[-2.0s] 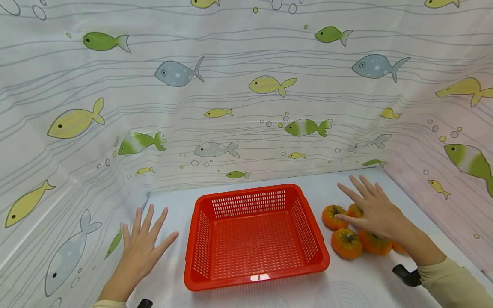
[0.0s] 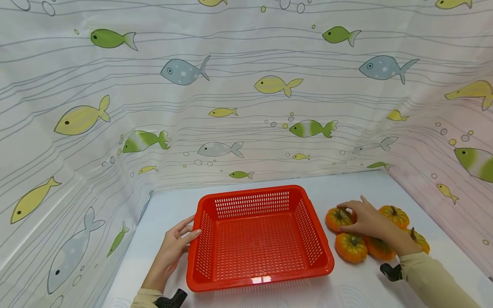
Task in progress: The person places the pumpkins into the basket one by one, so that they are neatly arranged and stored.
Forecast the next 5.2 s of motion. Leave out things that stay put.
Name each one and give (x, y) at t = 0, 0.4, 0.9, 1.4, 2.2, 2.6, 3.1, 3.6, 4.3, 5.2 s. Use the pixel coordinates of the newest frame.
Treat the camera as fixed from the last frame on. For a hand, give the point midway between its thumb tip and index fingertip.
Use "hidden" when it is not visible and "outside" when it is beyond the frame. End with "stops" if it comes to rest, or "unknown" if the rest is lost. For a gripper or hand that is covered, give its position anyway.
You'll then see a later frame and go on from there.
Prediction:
small orange pumpkin: (339, 220) (340, 215) (339, 207) (331, 203) (302, 196) (281, 196) (260, 202) (243, 212) (234, 224) (230, 226)
right hand: (334, 220) (334, 216) (333, 207) (326, 201) (299, 194) (279, 195) (258, 201) (238, 212) (228, 224) (225, 227)

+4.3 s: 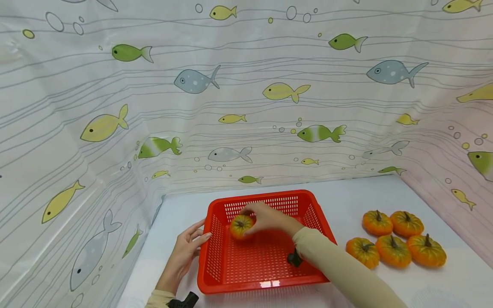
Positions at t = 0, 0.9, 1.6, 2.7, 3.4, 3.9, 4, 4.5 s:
right hand: (237, 227) (234, 230) (235, 229) (241, 216) (262, 200) (287, 198) (295, 198) (326, 203)

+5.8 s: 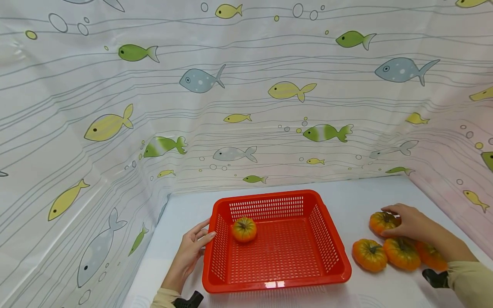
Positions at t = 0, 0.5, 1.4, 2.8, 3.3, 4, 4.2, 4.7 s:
small orange pumpkin: (384, 224) (385, 224) (376, 212) (346, 202) (331, 201) (308, 201) (304, 202) (288, 204)
right hand: (379, 224) (380, 225) (370, 211) (341, 201) (325, 200) (304, 201) (297, 201) (282, 205)

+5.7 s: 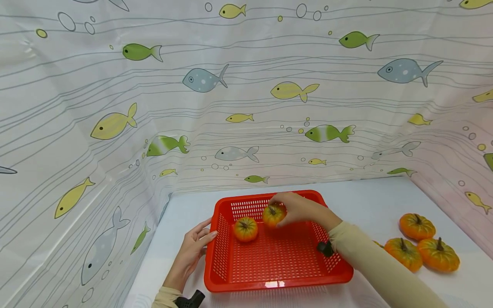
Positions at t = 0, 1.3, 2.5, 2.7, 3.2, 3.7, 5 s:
small orange pumpkin: (274, 215) (269, 225) stops
right hand: (268, 217) (264, 227) (264, 228) (264, 228) (263, 226) (266, 219) (305, 200)

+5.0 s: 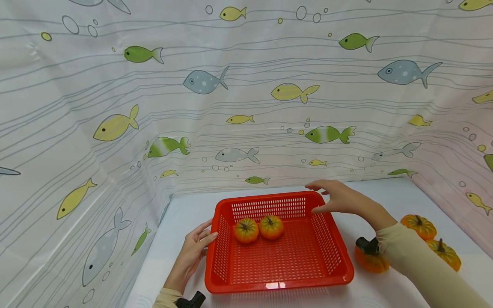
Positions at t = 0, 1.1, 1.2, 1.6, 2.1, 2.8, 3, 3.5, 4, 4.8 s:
small orange pumpkin: (418, 228) (418, 228) (418, 228) (418, 228) (417, 227) (415, 226) (413, 222) (396, 213) (383, 208) (353, 201)
right hand: (305, 201) (367, 205) (373, 207) (395, 213) (411, 224) (410, 221) (408, 218) (390, 210) (376, 208) (347, 201)

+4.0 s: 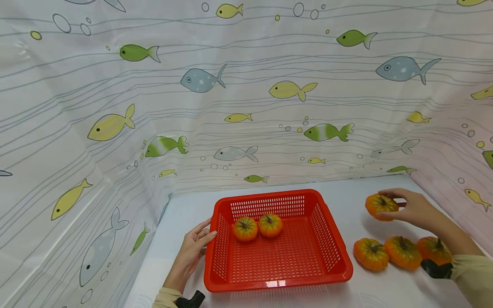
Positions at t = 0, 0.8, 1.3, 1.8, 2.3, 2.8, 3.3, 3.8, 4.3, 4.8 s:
small orange pumpkin: (381, 206) (352, 200) (330, 196) (313, 198) (300, 201) (293, 208) (291, 216) (291, 222) stops
right hand: (374, 205) (346, 199) (323, 196) (306, 198) (292, 203) (287, 211) (284, 218) (286, 224) stops

